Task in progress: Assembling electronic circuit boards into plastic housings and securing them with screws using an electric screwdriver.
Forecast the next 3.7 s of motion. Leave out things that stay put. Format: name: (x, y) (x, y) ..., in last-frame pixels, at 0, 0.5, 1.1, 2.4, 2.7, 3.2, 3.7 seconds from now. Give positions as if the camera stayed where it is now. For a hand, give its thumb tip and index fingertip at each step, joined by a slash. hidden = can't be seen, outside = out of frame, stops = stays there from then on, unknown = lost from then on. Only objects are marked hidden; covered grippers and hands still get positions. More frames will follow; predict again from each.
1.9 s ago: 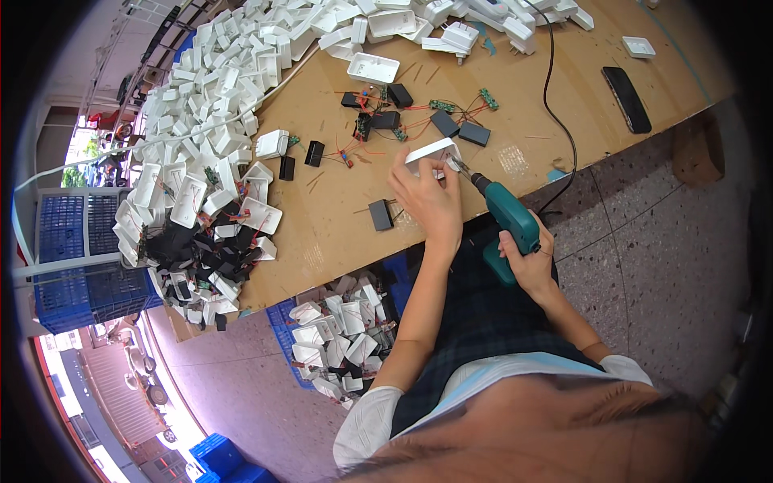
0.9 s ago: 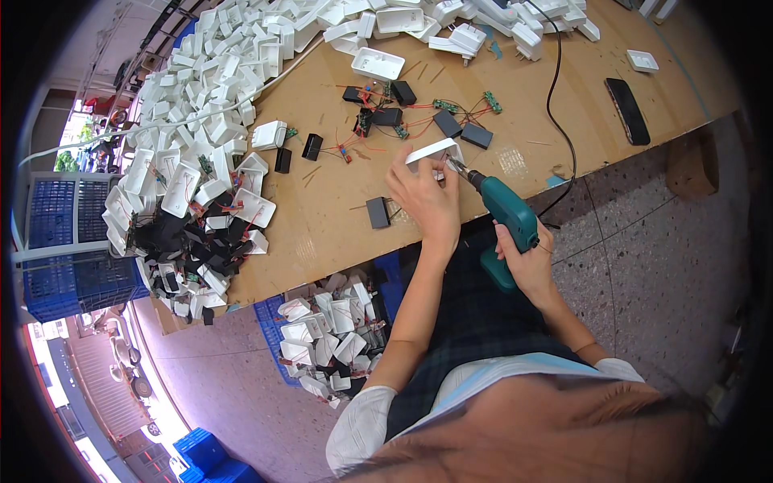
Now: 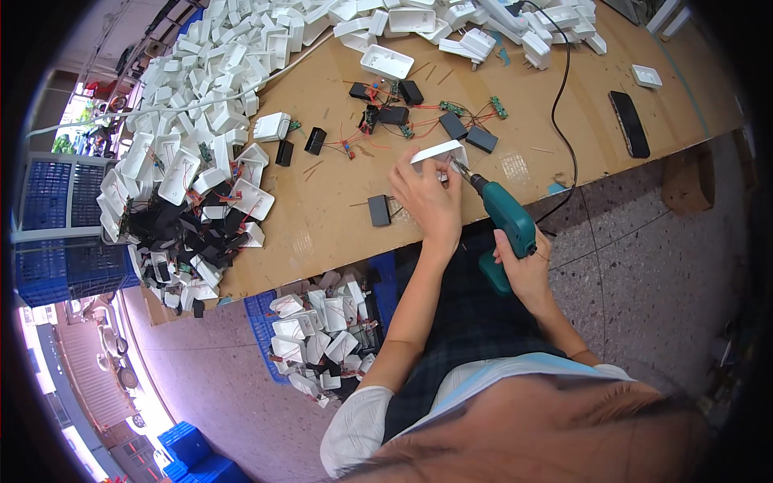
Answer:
teal soldering gun: (507, 217) (509, 220) (559, 230) (581, 209) (588, 210) stops
white plastic housing: (440, 157) (440, 158) (440, 158) (272, 201) stops
white plastic housing: (386, 62) (386, 62) (386, 62) (386, 62) (386, 62) (367, 62) (449, 170)
left hand: (450, 171)/(441, 171) (450, 171)/(441, 172) (446, 170)/(438, 170) (341, 118)/(312, 100) (405, 75)/(379, 74) (358, 64)/(355, 59) (426, 162)/(428, 139)
right hand: (493, 233)/(501, 231) (496, 235)/(503, 227) (546, 244)/(541, 226) (572, 219)/(564, 204) (582, 220)/(571, 202) (586, 217)/(573, 199) (579, 218)/(570, 198)

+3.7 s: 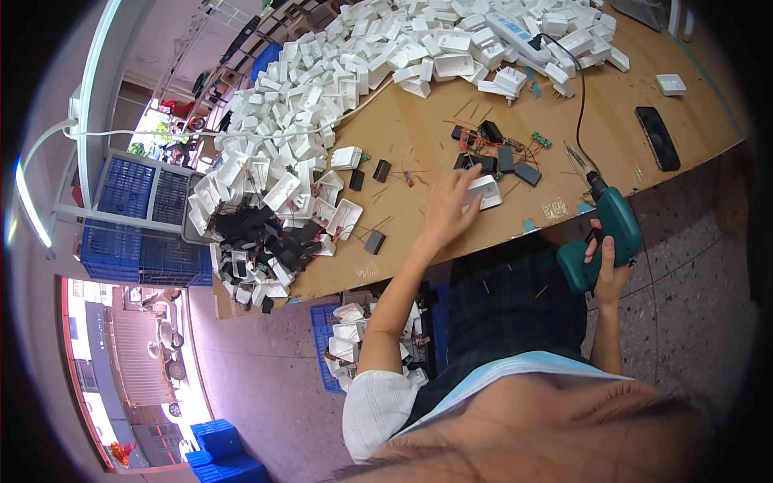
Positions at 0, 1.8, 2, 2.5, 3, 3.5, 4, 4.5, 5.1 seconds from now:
teal soldering gun: (616, 223) (545, 252) (545, 249) (544, 248) (545, 247) (544, 249) (549, 253) (575, 267) (571, 266)
left hand: (473, 190)/(474, 170) (486, 203)/(480, 204) (487, 203)/(481, 205) (486, 204)/(480, 204) (488, 204)/(482, 204) (487, 202)/(481, 204) (487, 202)/(481, 204) (486, 208)/(479, 203) (489, 219)/(484, 216)
right hand: (607, 235)/(600, 217) (537, 262)/(541, 247) (536, 260)/(540, 245) (534, 260)/(539, 245) (530, 261)/(536, 254) (528, 262)/(534, 252) (534, 267)/(538, 257) (557, 278)/(561, 261) (553, 278)/(556, 263)

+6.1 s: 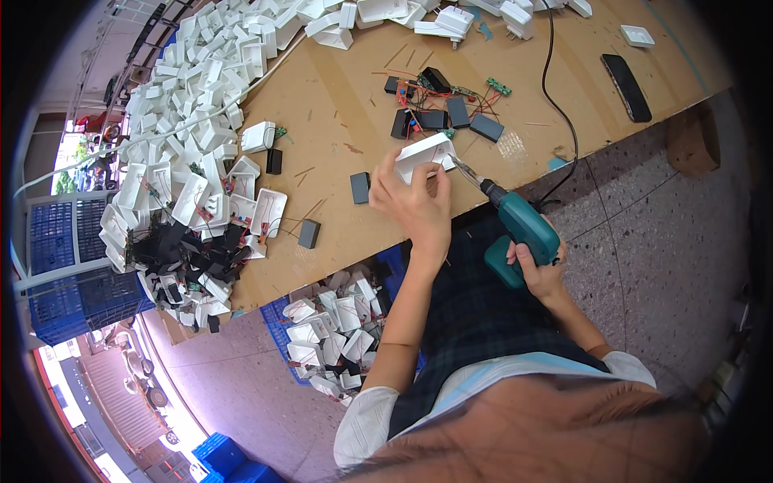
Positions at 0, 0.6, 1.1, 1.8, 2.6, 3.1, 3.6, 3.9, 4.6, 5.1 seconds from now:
teal soldering gun: (527, 226) (511, 209) (513, 207) (513, 206) (512, 206) (521, 206) (549, 221) (564, 214) (572, 198) (583, 193)
white plastic housing: (425, 157) (427, 153) (430, 150) (428, 150) (429, 150) (429, 149) (427, 151) (418, 156) (324, 164) (253, 175)
right hand: (513, 243)/(515, 227) (498, 227)/(504, 212) (498, 226)/(503, 213) (499, 225)/(502, 214) (498, 225)/(503, 218) (507, 225)/(508, 217) (538, 239)/(530, 219) (552, 233)/(541, 212) (560, 213)/(550, 193) (574, 205)/(564, 189)

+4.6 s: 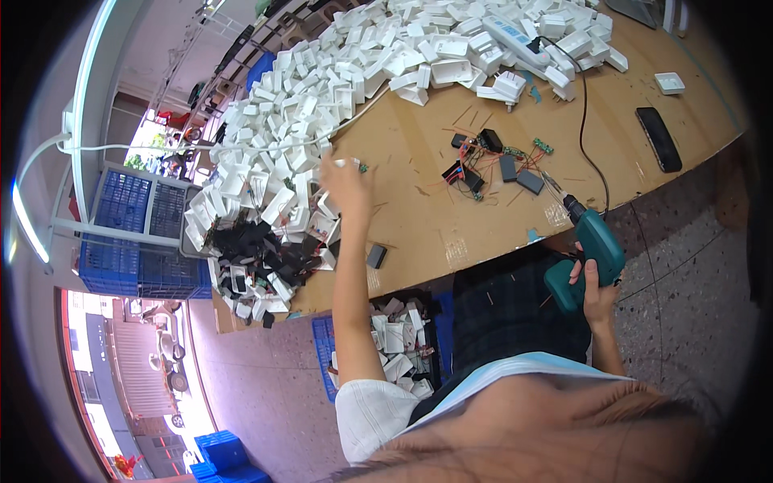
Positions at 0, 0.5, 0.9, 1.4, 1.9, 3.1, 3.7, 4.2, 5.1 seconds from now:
teal soldering gun: (598, 245) (609, 240) (605, 240) (609, 246) (610, 248) (570, 268) (560, 270) (538, 265) (540, 261)
white plastic housing: (392, 201) (334, 201) stops
white plastic housing: hidden (392, 87) (435, 200) (475, 217) (475, 217) (475, 217) (468, 209) (472, 207) (474, 206)
left hand: (370, 167)/(344, 145) (389, 93)/(385, 79) (418, 203)/(418, 201) (432, 205)/(423, 197) (397, 173)/(397, 168) (488, 236)/(483, 230) (473, 230)/(469, 226) (478, 213)/(471, 212) (478, 213)/(472, 209)
right hand: (586, 258)/(580, 241) (599, 251)/(592, 237) (594, 250)/(585, 237) (598, 256)/(590, 244) (599, 261)/(590, 243) (557, 284)/(558, 267) (550, 285)/(551, 265) (530, 276)/(535, 262) (531, 272)/(535, 258)

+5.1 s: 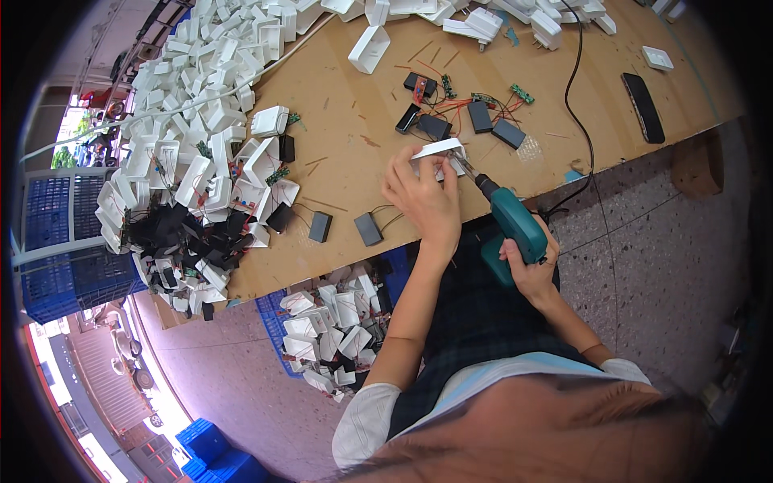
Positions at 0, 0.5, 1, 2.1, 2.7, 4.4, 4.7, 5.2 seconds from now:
teal soldering gun: (517, 223) (516, 227) (514, 221) (508, 225) (534, 244) (513, 225) stops
right hand: (507, 235)/(511, 219) (504, 244)/(512, 227) (502, 235)/(510, 219) (497, 237)/(505, 225) (517, 259)/(522, 242) (499, 243)/(510, 225) stops

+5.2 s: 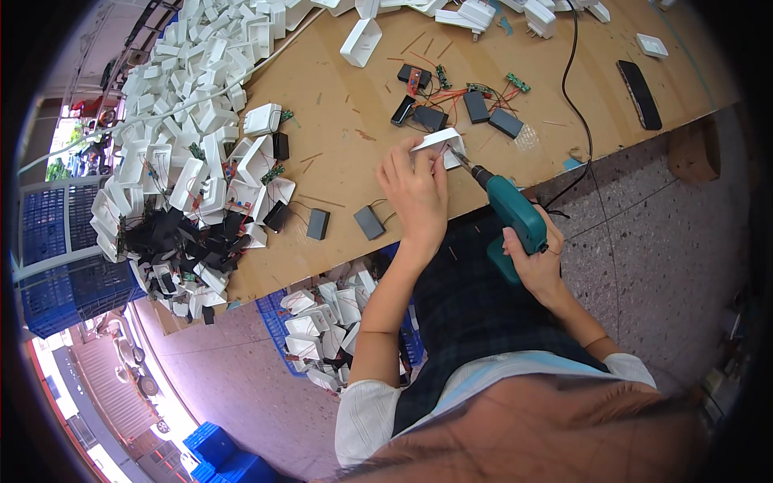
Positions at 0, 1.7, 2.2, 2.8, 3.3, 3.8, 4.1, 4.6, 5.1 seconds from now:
teal soldering gun: (516, 211) (511, 215) (531, 226) (593, 217) (597, 209) (595, 211) (591, 210) (594, 213) (565, 216)
white plastic housing: (438, 147) (438, 148) (440, 148) (420, 156) (302, 157) (302, 157) (302, 157) (321, 152) (337, 169)
white plastic housing: (360, 42) (360, 42) (360, 42) (360, 42) (360, 42) (374, 98) (431, 163) stops
small black wired casing: (402, 110) (402, 110) (402, 110) (402, 110) (328, 106) stops
left hand: (437, 162)/(432, 159) (438, 160)/(433, 157) (438, 161)/(433, 158) (420, 174)/(402, 141) (343, 99)/(311, 76) (352, 102)/(351, 97) (411, 166)/(407, 144) (332, 129)/(335, 121) (414, 207)/(412, 209)
right hand: (501, 230)/(511, 219) (502, 228)/(510, 213) (520, 241)/(525, 224) (581, 232)/(569, 204) (581, 220)/(579, 208) (580, 221)/(578, 211) (576, 221)/(572, 214) (579, 225)/(571, 218) (528, 229)/(531, 210)

